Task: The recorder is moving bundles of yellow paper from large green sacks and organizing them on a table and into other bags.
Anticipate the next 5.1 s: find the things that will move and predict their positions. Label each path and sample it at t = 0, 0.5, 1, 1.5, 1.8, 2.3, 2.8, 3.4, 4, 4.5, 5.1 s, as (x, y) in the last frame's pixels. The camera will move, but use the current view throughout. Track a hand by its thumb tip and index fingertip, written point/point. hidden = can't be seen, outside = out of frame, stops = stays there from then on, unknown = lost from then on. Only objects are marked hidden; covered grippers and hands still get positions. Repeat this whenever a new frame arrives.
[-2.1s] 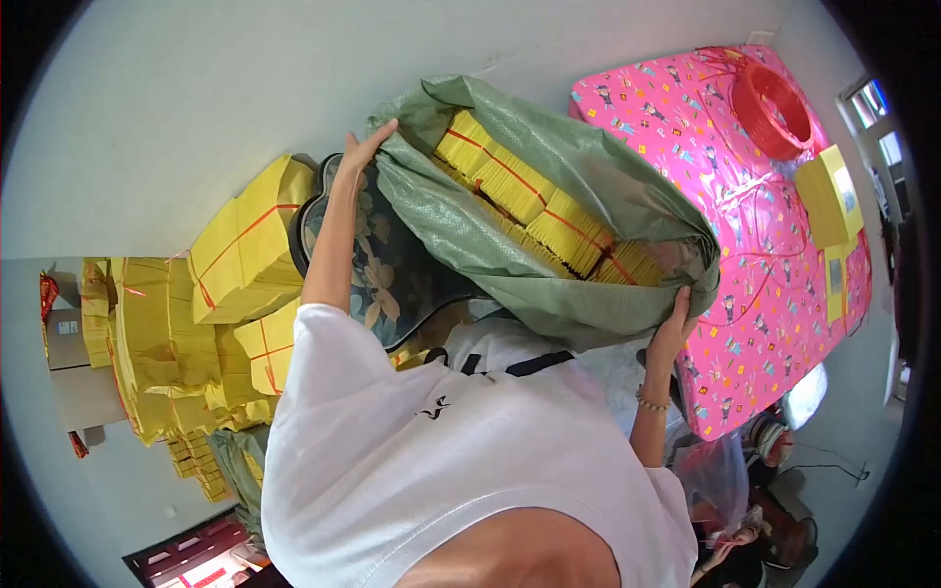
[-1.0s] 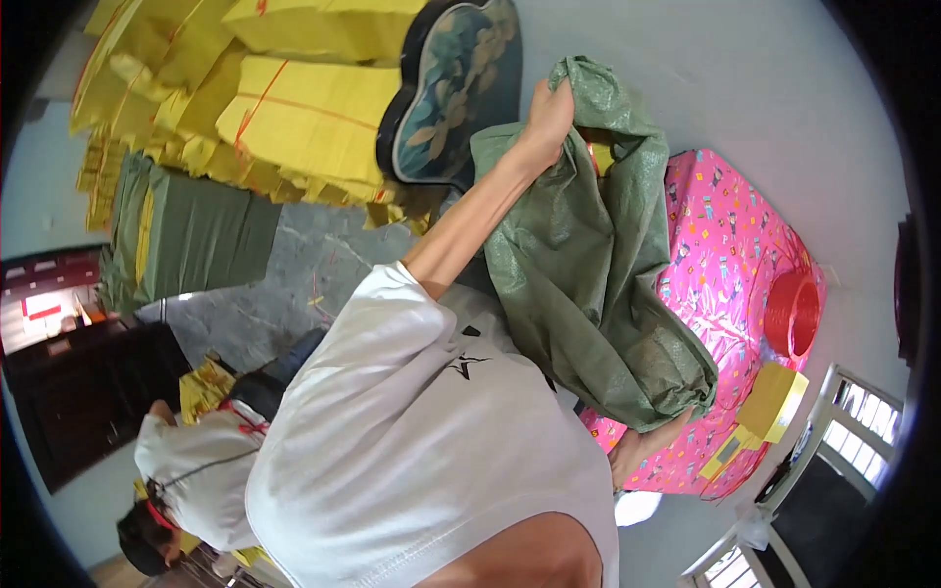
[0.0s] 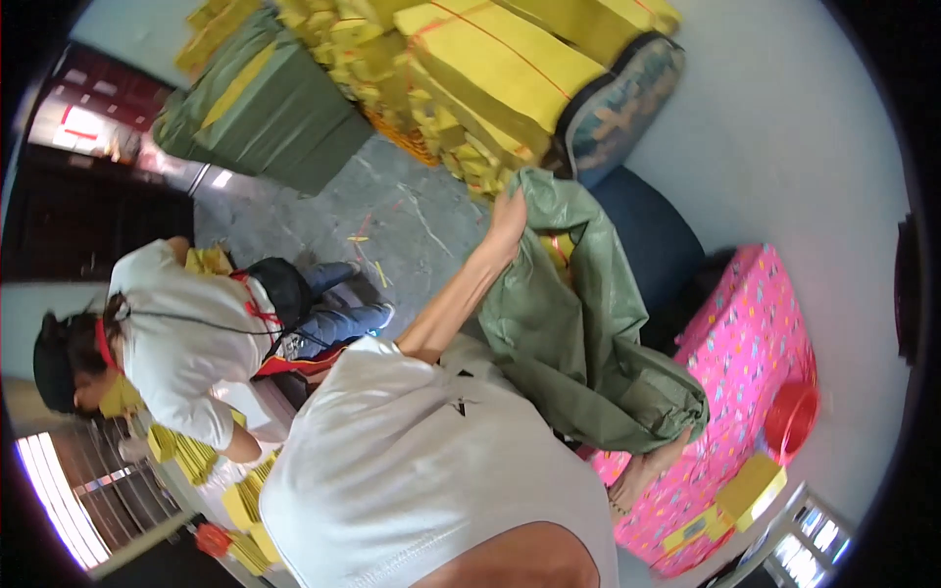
green woven sack of yellow paper: (573, 323) (458, 280) (366, 216) (315, 176) (295, 167) (289, 149) (307, 148) (299, 141) (303, 139) (317, 149) (292, 130)
left hand: (522, 180)/(536, 181) (347, 225)/(360, 223) (267, 212)/(278, 208) (233, 211)/(243, 208) (229, 216)/(239, 215) (230, 215)/(240, 215) (268, 206)/(275, 208) (254, 207)/(258, 204) (263, 191)/(265, 191) (284, 206)/(286, 210) (271, 188)/(249, 189)
right hand: (691, 424)/(681, 404) (621, 286)/(601, 274) (500, 170)/(486, 173) (404, 99)/(399, 111) (372, 83)/(370, 95) (345, 69)/(348, 81) (350, 76)/(354, 84) (351, 70)/(352, 79) (347, 79)/(355, 84) (352, 106)/(358, 109) (340, 93)/(349, 69)

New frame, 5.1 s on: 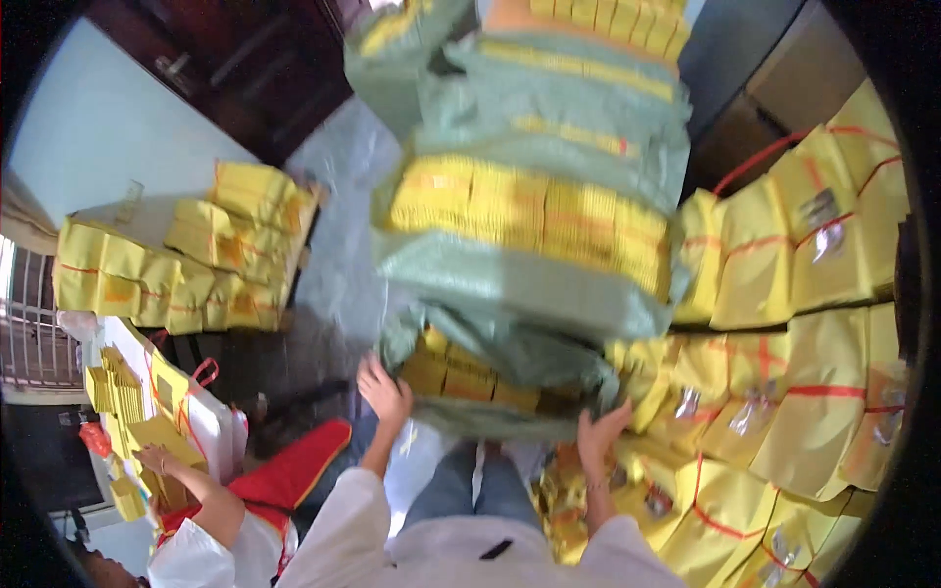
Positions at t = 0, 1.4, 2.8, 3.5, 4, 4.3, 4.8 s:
left hand: (398, 380)/(373, 354) (429, 343)/(430, 312) (412, 397)/(408, 372) (405, 252)/(412, 235) (410, 243)/(421, 221) (415, 169)/(428, 163) (467, 64)/(475, 62)
right hand: (586, 410)/(628, 397) (550, 353)/(547, 330) (477, 407)/(474, 394) (449, 317)/(453, 306) (431, 283)/(435, 271) (442, 240)/(446, 234) (469, 156)/(474, 150)

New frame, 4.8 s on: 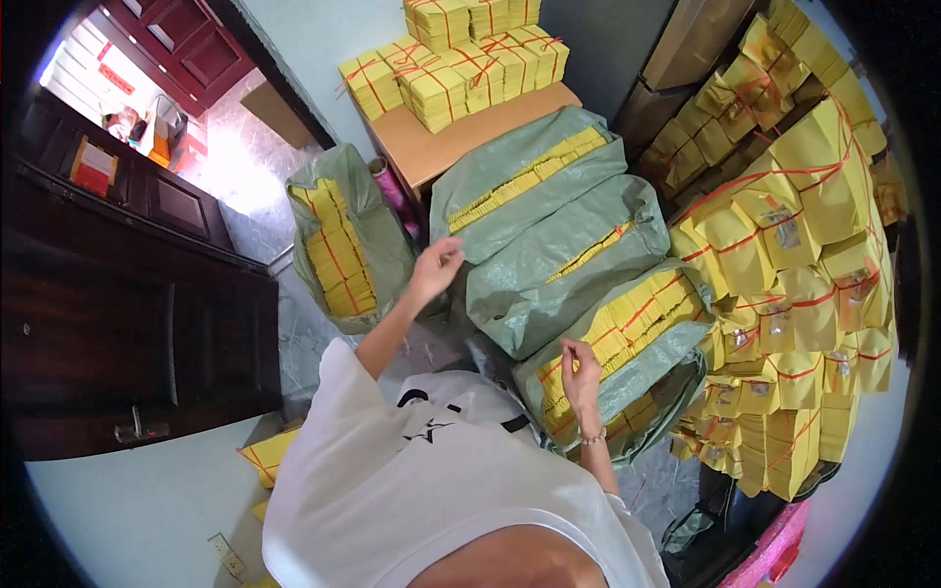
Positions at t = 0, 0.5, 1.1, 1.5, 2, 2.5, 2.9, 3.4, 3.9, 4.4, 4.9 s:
yellow paper bundle tied with red string: (434, 94) (434, 94) (432, 91) (423, 132) (468, 101) (684, 319) (643, 453) (619, 450) (643, 432) (627, 430) (626, 431)
left hand: (460, 254)/(459, 242) (419, 116)/(410, 131) (416, 80)/(414, 85) (394, 128)/(401, 131) (417, 96)/(425, 89) (654, 267)/(654, 257) (623, 426)/(633, 416) (604, 429)/(614, 423) (643, 430)/(623, 433) (626, 425)/(615, 432) (620, 425)/(612, 421)
right hand: (568, 350)/(565, 342) (503, 220)/(502, 211) (443, 98)/(445, 106) (431, 134)/(454, 140) (446, 128)/(518, 116) (667, 360)/(694, 379) (631, 477)/(621, 483) (618, 459)/(602, 490) (636, 440)/(611, 470) (634, 448)/(614, 463) (642, 404)/(672, 416)

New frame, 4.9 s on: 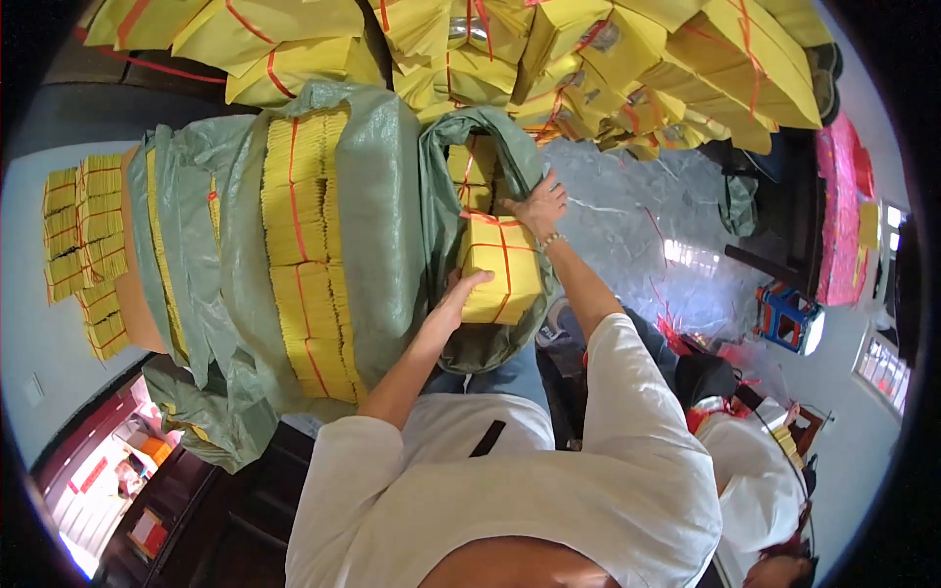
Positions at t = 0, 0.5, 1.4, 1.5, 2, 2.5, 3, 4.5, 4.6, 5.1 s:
green woven sack of yellow paper: (482, 220) (511, 241) (525, 223) (525, 223) (525, 223) (512, 214) (513, 209) (523, 201) stops
yellow paper bundle tied with red string: (498, 269) (518, 203) (538, 171) (536, 172) (538, 175) (538, 166) (532, 167) (535, 186) (535, 175) (540, 181)
left hand: (484, 273)/(484, 265) (506, 201)/(513, 207) (528, 145)/(523, 173) (528, 144)/(520, 174) (522, 141)/(517, 99) (499, 105)/(494, 94) (506, 106)/(501, 97) (524, 135)/(523, 109) (557, 177)/(571, 151) (535, 196)/(496, 191)
right hand: (505, 203)/(556, 171) (584, 182)/(589, 169) (525, 197)/(536, 143) (523, 201)/(533, 142) (530, 226)/(524, 165) (542, 208)/(530, 146) (524, 185)/(525, 138) (540, 117)/(538, 108) (548, 117)/(545, 109) (551, 115)/(542, 108)

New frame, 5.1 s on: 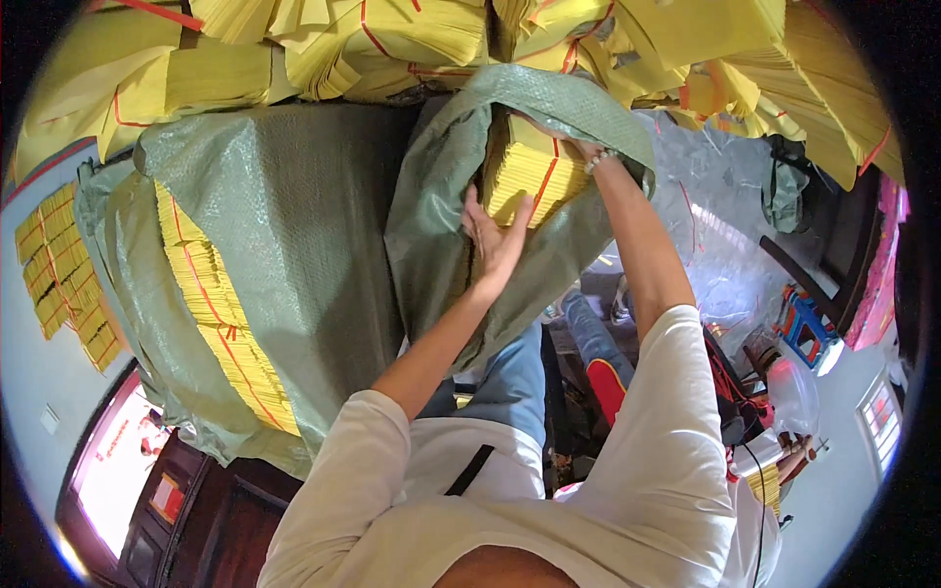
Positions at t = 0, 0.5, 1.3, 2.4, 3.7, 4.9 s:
green woven sack of yellow paper: (500, 228) (500, 228) (537, 212) (519, 232) (511, 235) (522, 219)
yellow paper bundle tied with red string: (537, 173) (519, 166) (513, 185) (510, 184) (507, 213) (519, 205)
left hand: (526, 198)/(474, 182) (518, 203)/(476, 180) (571, 68)/(579, 50) (543, 75)/(560, 55) (561, 99)/(572, 64) (561, 122)/(567, 114)
right hand: (559, 76)/(549, 63) (532, 83)/(513, 74) (526, 75)/(514, 72) (511, 205)/(489, 125) (505, 143)/(511, 123) (569, 114)/(569, 102)

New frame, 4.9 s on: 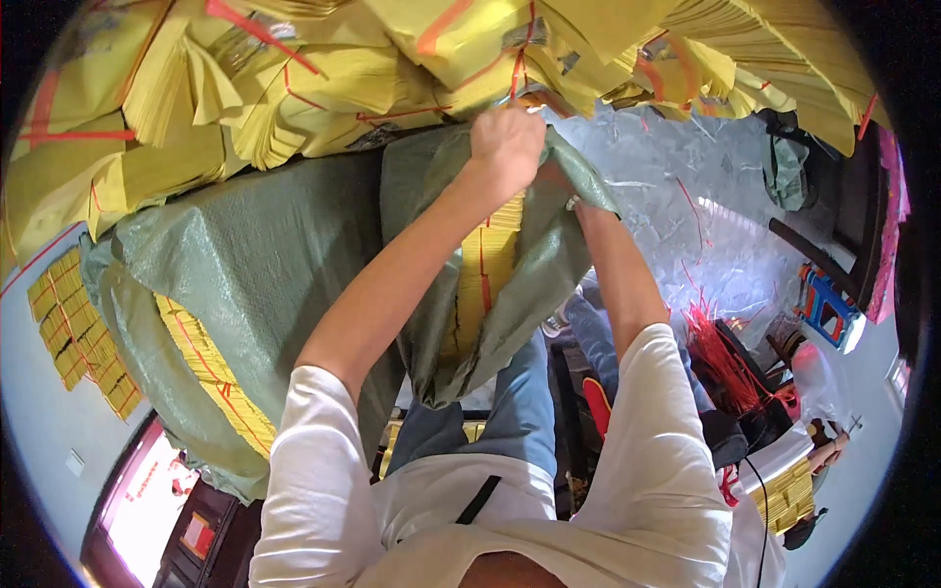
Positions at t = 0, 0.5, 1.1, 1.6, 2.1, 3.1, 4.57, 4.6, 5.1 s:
green woven sack of yellow paper: (485, 257) (491, 255) (487, 250) (486, 251) (475, 260) (459, 254) (459, 247) (461, 244) (481, 237)
yellow paper bundle tied with red string: (497, 235) (496, 272) (491, 251) (491, 260) (483, 239) (483, 243) (482, 286) (482, 287) (478, 302)
left hand: (519, 144)/(525, 134) (520, 196)/(528, 173) (538, 148)/(544, 125) (514, 188)/(524, 166) (497, 136)/(507, 116) (479, 126)/(494, 94) (474, 197)/(479, 172) (476, 209)/(481, 185) (442, 237)/(441, 210)
right hand: (534, 131)/(534, 118) (513, 189)/(509, 174) (520, 144)/(510, 132) (505, 172)/(503, 151) (477, 233)/(469, 179) (443, 185)/(446, 152) (471, 190)/(474, 161) (471, 194)/(475, 164) (478, 275)/(481, 252)

